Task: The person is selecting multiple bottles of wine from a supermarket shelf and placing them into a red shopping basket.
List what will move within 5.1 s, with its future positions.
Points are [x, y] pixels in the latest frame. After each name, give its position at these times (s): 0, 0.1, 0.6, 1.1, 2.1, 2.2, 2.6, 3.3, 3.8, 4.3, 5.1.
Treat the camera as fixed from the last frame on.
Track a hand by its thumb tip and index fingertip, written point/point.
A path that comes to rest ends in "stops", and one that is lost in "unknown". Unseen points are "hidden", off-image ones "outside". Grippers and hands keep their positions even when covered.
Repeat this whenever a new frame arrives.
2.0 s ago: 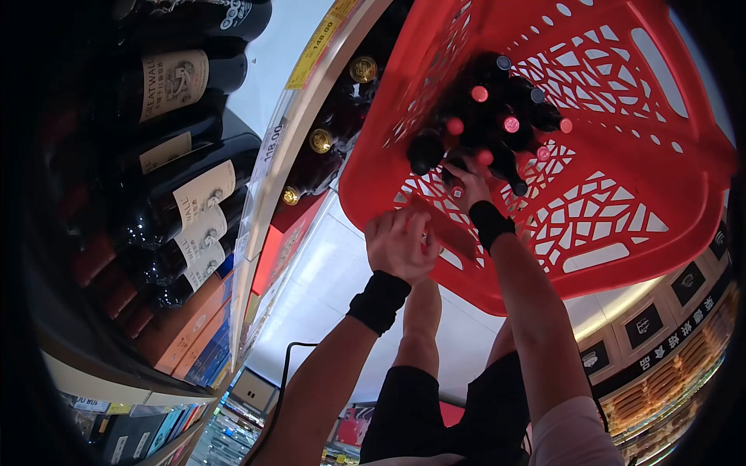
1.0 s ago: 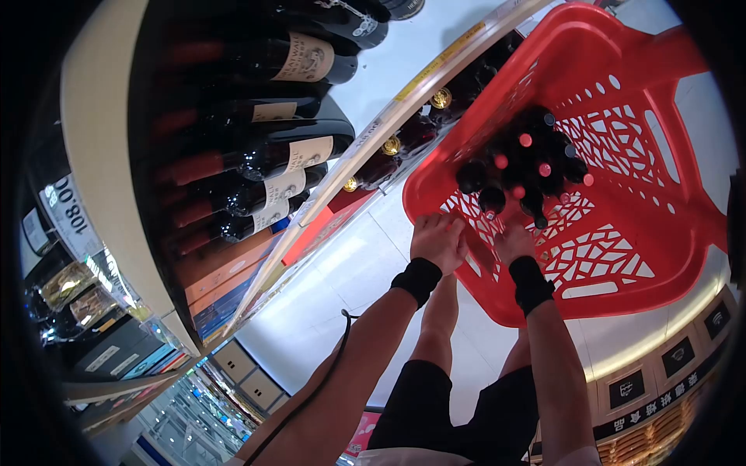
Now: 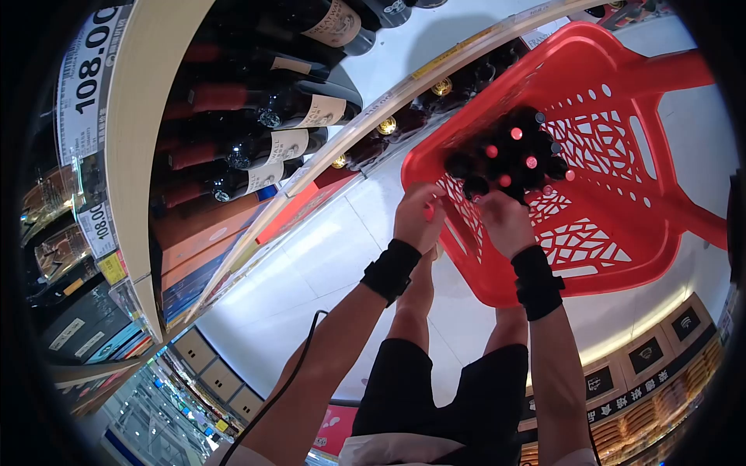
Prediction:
red-capped wine bottle with beige label: [294, 108] [294, 108] [294, 108] [279, 88] [368, 76] [387, 79] [496, 148] [602, 292] hidden hidden hidden
left hand: [438, 205]/[439, 193] [426, 205]/[427, 195] [376, 208]/[366, 197] [377, 230]/[368, 217] [380, 213]/[373, 202] [383, 213]/[376, 201] [376, 208]/[367, 201] [523, 339]/[546, 259] outside unknown
right hand: [483, 208]/[483, 204] [476, 201]/[476, 199] [370, 138]/[381, 92] [255, 123]/[298, 98] [348, 55]/[362, 43] [389, 46]/[394, 35] [561, 121]/[537, 97] [681, 317]/[684, 270] unknown

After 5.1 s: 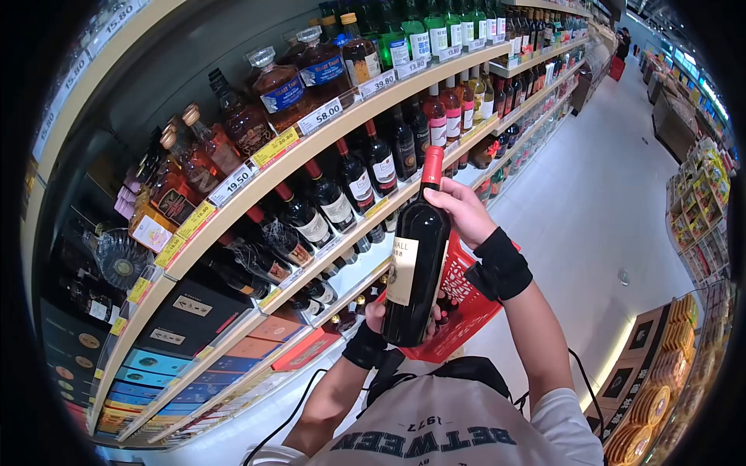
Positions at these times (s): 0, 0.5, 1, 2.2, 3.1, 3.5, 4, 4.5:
red-capped wine bottle with beige label: [416, 262] [423, 265] [428, 268] [425, 300] [418, 352] [423, 347] [432, 336] [431, 334]
left hand: [377, 313]/[439, 291] [421, 329]/[429, 289] [428, 329]/[426, 283] [413, 330]/[406, 296] [397, 356]/[406, 338] [400, 351]/[409, 332] [392, 336]/[395, 329] [400, 334]/[399, 327]
right hand: [428, 190]/[419, 189] [424, 211]/[410, 204] [429, 211]/[423, 200] [441, 286]/[448, 270] [438, 364]/[449, 364] [440, 365]/[453, 366] [440, 352]/[445, 352] [436, 344]/[440, 346]

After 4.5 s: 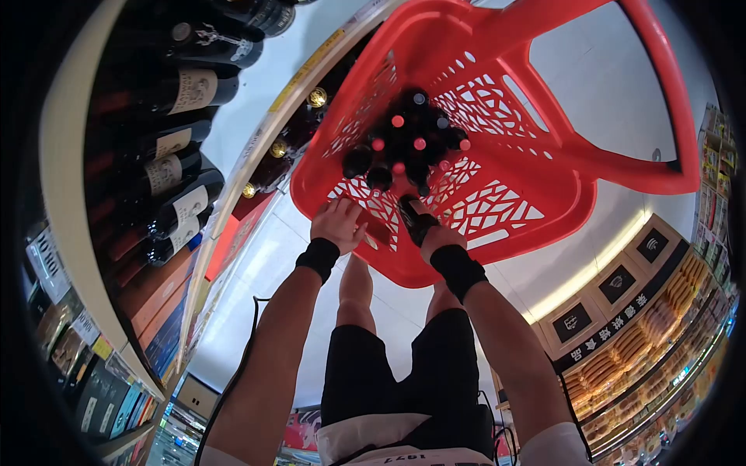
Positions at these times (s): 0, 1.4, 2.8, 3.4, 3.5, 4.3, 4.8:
red-capped wine bottle with beige label: [418, 223] [399, 194] [392, 203] [392, 203] [392, 203] [392, 203] hidden
left hand: [361, 225]/[356, 210] [357, 224]/[356, 210] [350, 234]/[348, 217] [369, 225]/[361, 216] [361, 225]/[354, 219] [172, 246]/[145, 258] [148, 237]/[138, 235]
right hand: [428, 242]/[435, 239] [395, 195]/[394, 202] [366, 280]/[362, 239] [383, 278]/[383, 257] [381, 273]/[384, 258] [344, 249]/[344, 241] [221, 232]/[198, 206]

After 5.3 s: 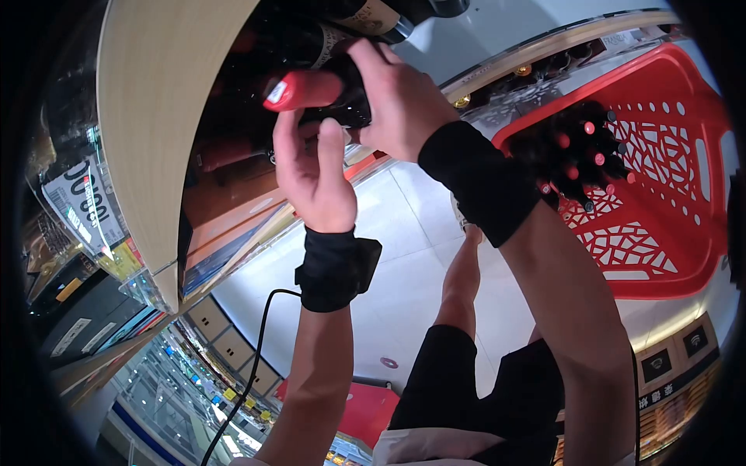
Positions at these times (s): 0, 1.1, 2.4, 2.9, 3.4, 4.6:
red-capped wine bottle with white label: [340, 96] [554, 107] hidden hidden hidden hidden
left hand: [330, 123]/[300, 94] [482, 159]/[456, 81] unknown
right hand: [357, 119]/[351, 60] [593, 111]/[596, 87] unknown

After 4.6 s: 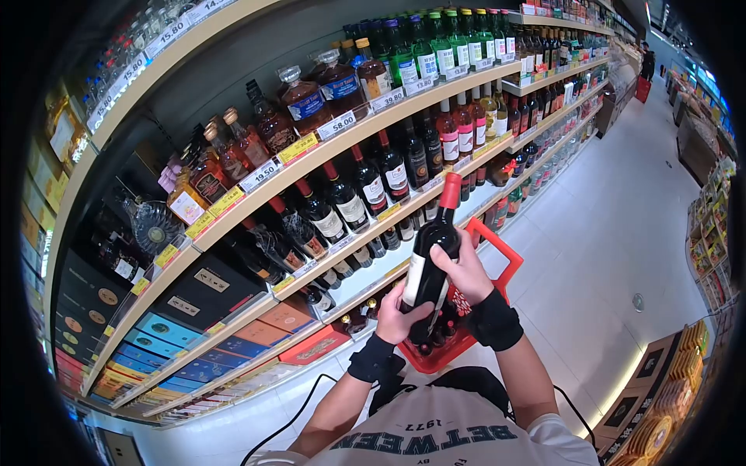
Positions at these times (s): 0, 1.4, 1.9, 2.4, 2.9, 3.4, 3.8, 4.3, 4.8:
red-capped wine bottle with white label: [430, 266] [435, 296] [418, 314] [412, 342] [420, 340] [426, 344] [444, 325] [460, 321] [462, 320]
left hand: [432, 306]/[424, 276] [425, 333]/[411, 299] [403, 344]/[401, 312] [393, 366]/[396, 343] [398, 356]/[409, 340] [408, 346]/[424, 335] [427, 340]/[431, 322] [409, 352]/[411, 341] [407, 353]/[409, 342]
right hand: [431, 247]/[444, 229] [449, 276]/[457, 277] [436, 300]/[442, 300] [425, 331]/[431, 328] [459, 332]/[441, 343] [437, 356]/[445, 362] [456, 347]/[465, 348] [471, 334]/[481, 336] [471, 327]/[478, 328]

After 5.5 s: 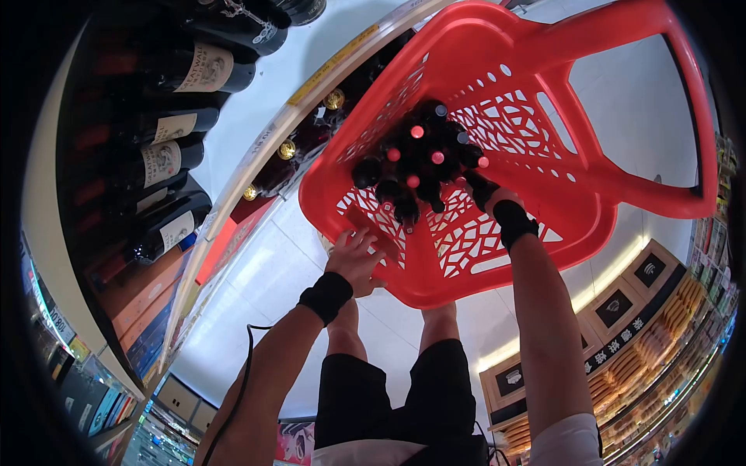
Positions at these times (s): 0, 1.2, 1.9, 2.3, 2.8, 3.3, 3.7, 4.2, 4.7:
red shopping basket: [460, 161] [460, 161] [460, 161] [460, 161] [456, 165] [457, 173] [459, 183] [418, 189] [408, 203]
red-capped wine bottle with white label: [481, 190] [474, 173] stops
left hand: [382, 282]/[379, 254] [380, 286]/[378, 263] [380, 286]/[376, 264] [377, 283]/[374, 261] [381, 276]/[379, 251] [381, 281]/[376, 257] [379, 282]/[376, 262] [347, 297]/[344, 275] [355, 310]/[352, 288]
right hand: [481, 200]/[491, 196] [469, 164]/[481, 176] [487, 183]/[495, 181] [492, 202]/[498, 198] [390, 287]/[398, 277] [396, 304]/[399, 280] [397, 306]/[397, 283] [371, 313]/[365, 294] [378, 304]/[380, 294]

